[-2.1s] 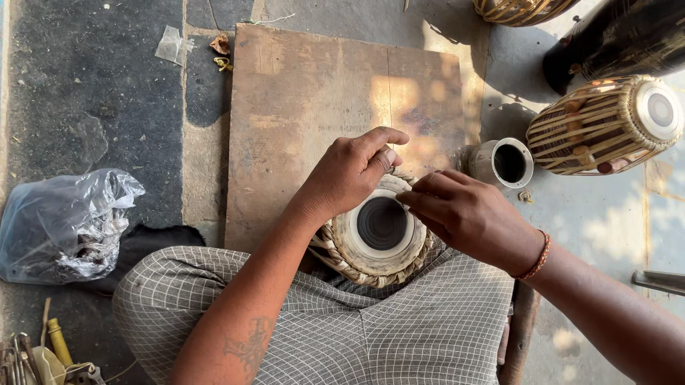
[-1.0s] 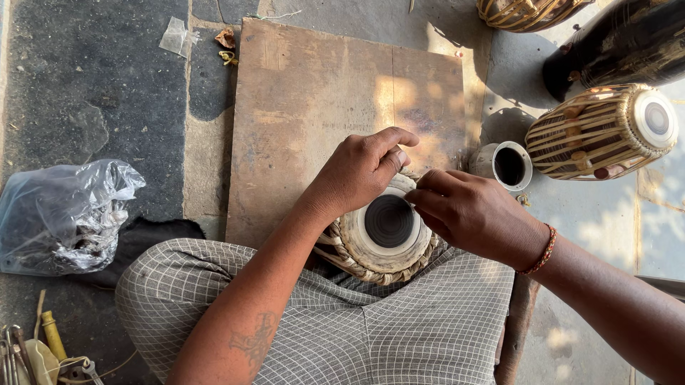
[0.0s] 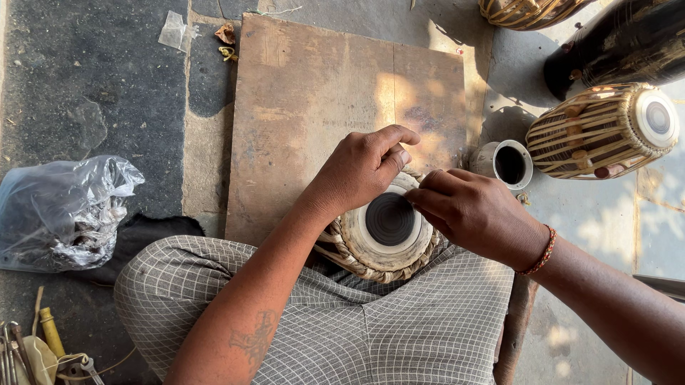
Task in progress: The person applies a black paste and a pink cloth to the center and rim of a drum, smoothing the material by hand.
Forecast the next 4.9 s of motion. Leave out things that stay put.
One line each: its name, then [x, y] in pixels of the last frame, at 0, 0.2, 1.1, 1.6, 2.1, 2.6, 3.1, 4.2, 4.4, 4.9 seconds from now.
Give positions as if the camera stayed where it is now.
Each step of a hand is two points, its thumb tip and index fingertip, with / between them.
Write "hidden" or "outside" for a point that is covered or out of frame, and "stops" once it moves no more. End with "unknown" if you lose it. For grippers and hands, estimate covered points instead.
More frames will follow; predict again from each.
left hand: [407, 153]/[412, 141] [406, 154]/[412, 141] [404, 154]/[410, 140] [401, 156]/[411, 140] [403, 152]/[409, 139] [399, 154]/[405, 142] [392, 189]/[396, 177] [385, 206]/[388, 191] stops
right hand: [419, 217]/[408, 198] [416, 218]/[412, 202] [421, 215]/[404, 194] [414, 215]/[412, 202] [408, 216]/[418, 202] [434, 185]/[434, 174] [424, 200]/[426, 194] [402, 205]/[398, 200] [400, 207]/[397, 201] [394, 208]/[391, 204]

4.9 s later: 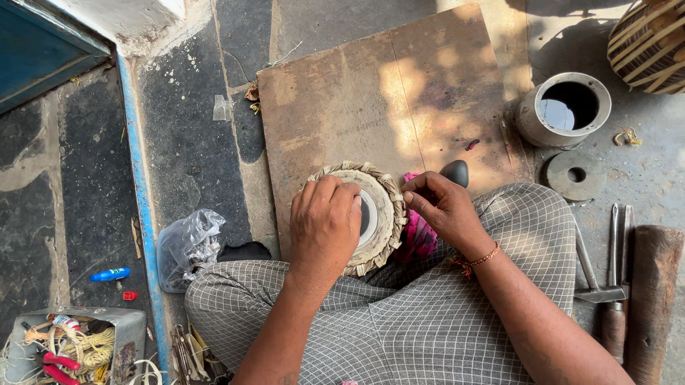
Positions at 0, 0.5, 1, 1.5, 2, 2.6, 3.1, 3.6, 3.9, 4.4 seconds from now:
small tabla drum with braided rim: [351, 217] [358, 220] [342, 216] [357, 219] [359, 219] [365, 216] [371, 212] [369, 212] [371, 212] [364, 218]
left hand: [357, 201]/[354, 188] [356, 196]/[351, 196] [304, 113]/[297, 109] [330, 168]/[345, 159] [322, 168]/[335, 155] [329, 169]/[339, 156] [333, 167]/[344, 155] [331, 166]/[341, 153] [332, 169]/[342, 154] [328, 171]/[338, 158]
right hand: [406, 197]/[407, 192] [395, 225]/[396, 175] [387, 237]/[390, 178] [388, 210]/[381, 186] [356, 200]/[339, 187] [375, 122]/[381, 116] [354, 203]/[338, 185] [363, 196]/[361, 188] [364, 137]/[376, 128] [401, 138]/[400, 118]

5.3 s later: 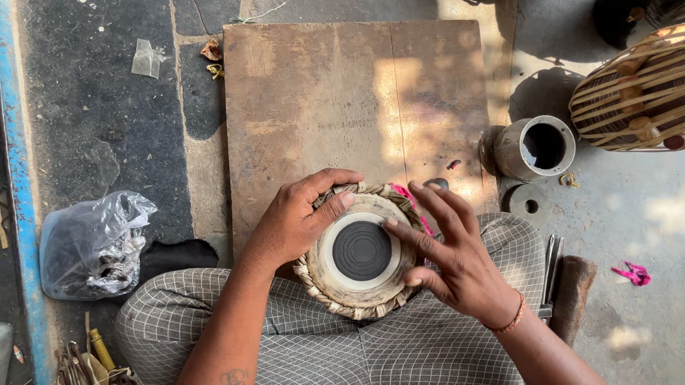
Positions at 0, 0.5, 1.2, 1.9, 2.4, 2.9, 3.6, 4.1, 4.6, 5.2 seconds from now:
small tabla drum with braided rim: [361, 250] [361, 251] [357, 280] [357, 280] [367, 237] stops
pink cloth: [412, 209] [412, 209] [412, 209] [428, 211] [440, 239] stops
left hand: [353, 198]/[358, 179] [349, 197]/[354, 179] [329, 343]/[262, 259] [348, 343]/[317, 290] [319, 200]/[322, 172] [323, 174]/[344, 166] stops
right hand: [405, 284]/[389, 226] [420, 270]/[412, 201] [436, 244]/[425, 194] [444, 202]/[439, 187] [395, 212]/[390, 159] [341, 208]/[305, 149] [351, 212]/[304, 151] [358, 210]/[305, 151] [371, 215]/[325, 150] [355, 203]/[320, 133]

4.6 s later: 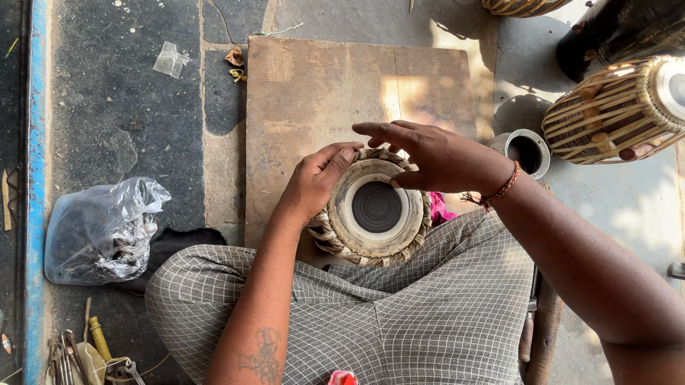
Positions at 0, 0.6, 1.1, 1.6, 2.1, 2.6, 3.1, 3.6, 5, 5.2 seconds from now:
right hand: [387, 183]/[354, 126] [375, 173]/[351, 112] [378, 176]/[354, 115] [381, 177]/[361, 120] [397, 188]/[377, 126] [386, 179]/[373, 112] [390, 182]/[373, 119] [402, 193]/[397, 128] [360, 185]/[336, 117] [363, 182]/[341, 116]

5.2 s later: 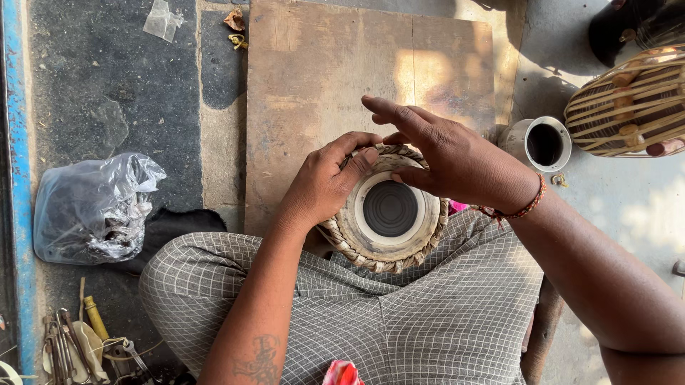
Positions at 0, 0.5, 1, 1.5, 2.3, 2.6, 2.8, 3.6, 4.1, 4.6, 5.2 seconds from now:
left hand: [380, 150]/[381, 138] [377, 152]/[378, 140] [375, 149]/[378, 139] [375, 148]/[378, 139] [382, 149]/[383, 139] [376, 149]/[380, 142] [377, 148]/[380, 141] [379, 149]/[380, 144] [378, 146]/[379, 142] [357, 150]/[345, 148] [376, 151]/[379, 143]
right hand: [386, 177]/[366, 99] [405, 178]/[392, 98] [409, 184]/[411, 106] [421, 191]/[426, 114] [411, 174]/[431, 96] [402, 174]/[402, 96] [403, 180]/[405, 101] [410, 189]/[408, 110] [418, 198]/[428, 121] [424, 207]/[445, 128] [385, 177]/[381, 89]

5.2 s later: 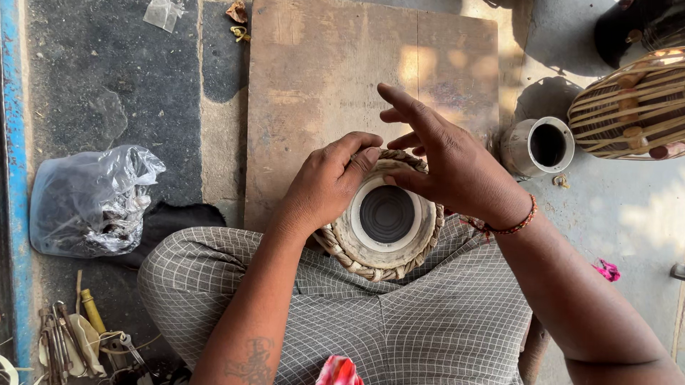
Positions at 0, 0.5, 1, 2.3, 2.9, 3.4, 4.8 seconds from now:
right hand: [384, 178]/[382, 87] [397, 177]/[382, 95] [412, 187]/[406, 106] [392, 176]/[375, 90] [405, 182]/[399, 96] [410, 192]/[421, 109] [396, 175]/[380, 96]

